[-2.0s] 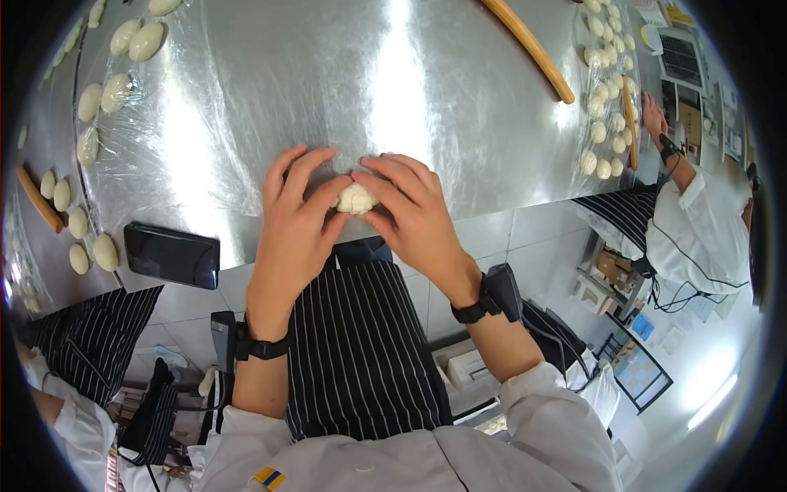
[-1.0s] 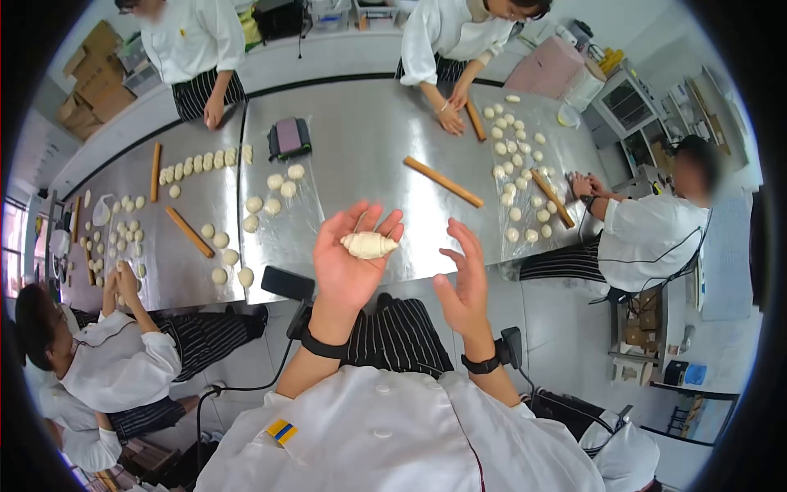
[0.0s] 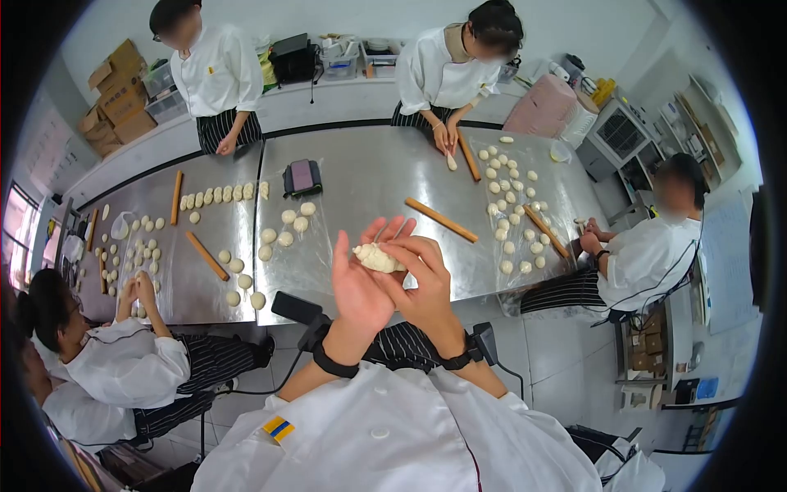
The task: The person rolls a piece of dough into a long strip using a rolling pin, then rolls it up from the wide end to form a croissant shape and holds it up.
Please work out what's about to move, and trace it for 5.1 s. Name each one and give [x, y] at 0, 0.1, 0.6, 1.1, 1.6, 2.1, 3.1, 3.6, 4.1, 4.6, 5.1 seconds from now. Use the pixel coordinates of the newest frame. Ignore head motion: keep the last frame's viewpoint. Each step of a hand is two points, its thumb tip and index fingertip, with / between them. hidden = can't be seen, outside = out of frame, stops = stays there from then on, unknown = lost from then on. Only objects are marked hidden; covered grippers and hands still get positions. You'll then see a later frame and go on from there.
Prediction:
croissant-shaped dough roll: [376, 257] [375, 257] [390, 250] [376, 238] [375, 241] [381, 228] [474, 206] [501, 215] [507, 211] [497, 214] [465, 215]
left hand: [346, 235]/[382, 224] [344, 230]/[380, 220] [371, 219]/[400, 202] [359, 204]/[387, 207] [349, 207]/[378, 211] [359, 200]/[396, 193] [465, 183]/[488, 186] [504, 199]/[508, 190] [497, 184]/[518, 188] [486, 188]/[508, 189] [450, 195]/[472, 194]
right hand: [380, 274]/[383, 247] [383, 277]/[386, 247] [382, 255]/[406, 202] [390, 253]/[389, 225] [387, 258]/[388, 226] [459, 285]/[467, 263] [521, 312]/[524, 306] [515, 239]/[522, 223] [506, 225]/[514, 215] [512, 226]/[526, 205] [499, 287]/[499, 282]

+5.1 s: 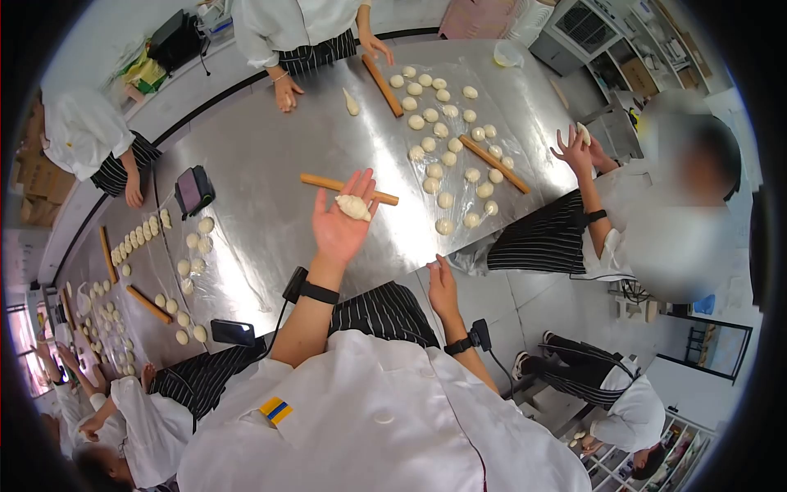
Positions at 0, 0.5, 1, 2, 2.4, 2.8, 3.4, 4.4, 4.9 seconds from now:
croissant-shaped dough roll: [353, 207] [346, 211] [351, 208] [359, 186] [359, 189] [359, 189] [369, 188] [398, 187] [385, 184]
left hand: [324, 187]/[360, 170] [342, 199]/[352, 175] [346, 196]/[355, 174] [329, 169]/[368, 153] [325, 168]/[367, 150] [324, 167]/[364, 146] [342, 163]/[373, 140] [377, 162]/[408, 145] [366, 162]/[396, 145]
right hand: [432, 266]/[435, 254] [428, 336]/[426, 342] [426, 321]/[423, 316] [433, 326]/[429, 323] [432, 325]/[428, 322] [433, 324]/[429, 321] [435, 325]/[433, 320] [423, 267]/[423, 234] [433, 326]/[434, 314]

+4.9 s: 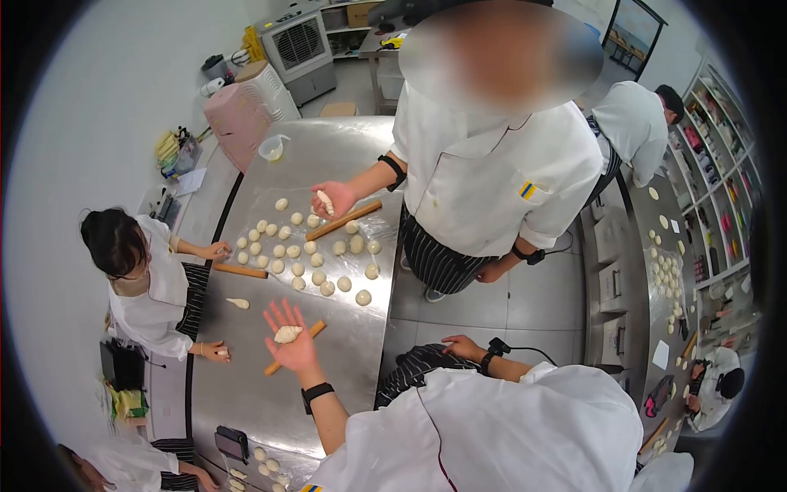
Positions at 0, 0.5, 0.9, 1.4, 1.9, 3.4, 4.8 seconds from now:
right hand: [445, 348]/[438, 341] [458, 354]/[452, 349] [454, 352]/[449, 349] [460, 354]/[455, 352] [449, 352]/[445, 352] [329, 362]/[303, 339] [338, 357]/[313, 333]

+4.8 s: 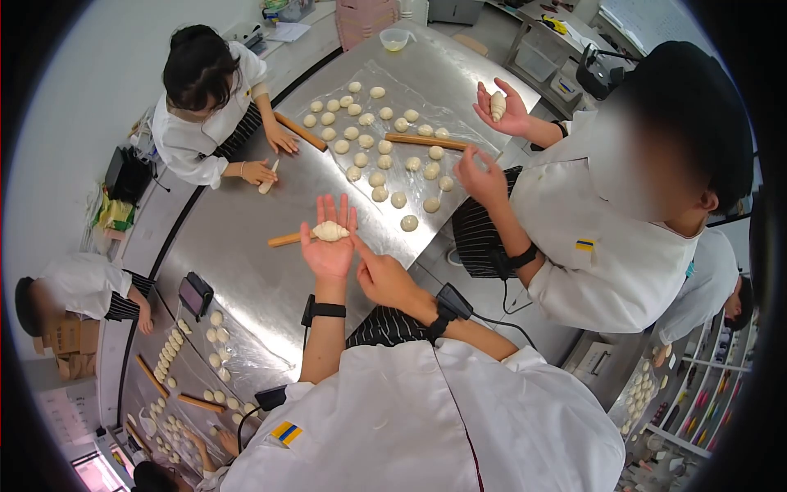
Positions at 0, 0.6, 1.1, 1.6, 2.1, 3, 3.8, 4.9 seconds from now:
croissant-shaped dough roll: hidden [316, 248] [308, 291] [316, 303] stops
right hand: [363, 271]/[354, 233] [422, 286]/[412, 272] [462, 332]/[459, 328] [459, 333]/[455, 332] [460, 332]/[458, 332] [459, 328]/[460, 329] stops

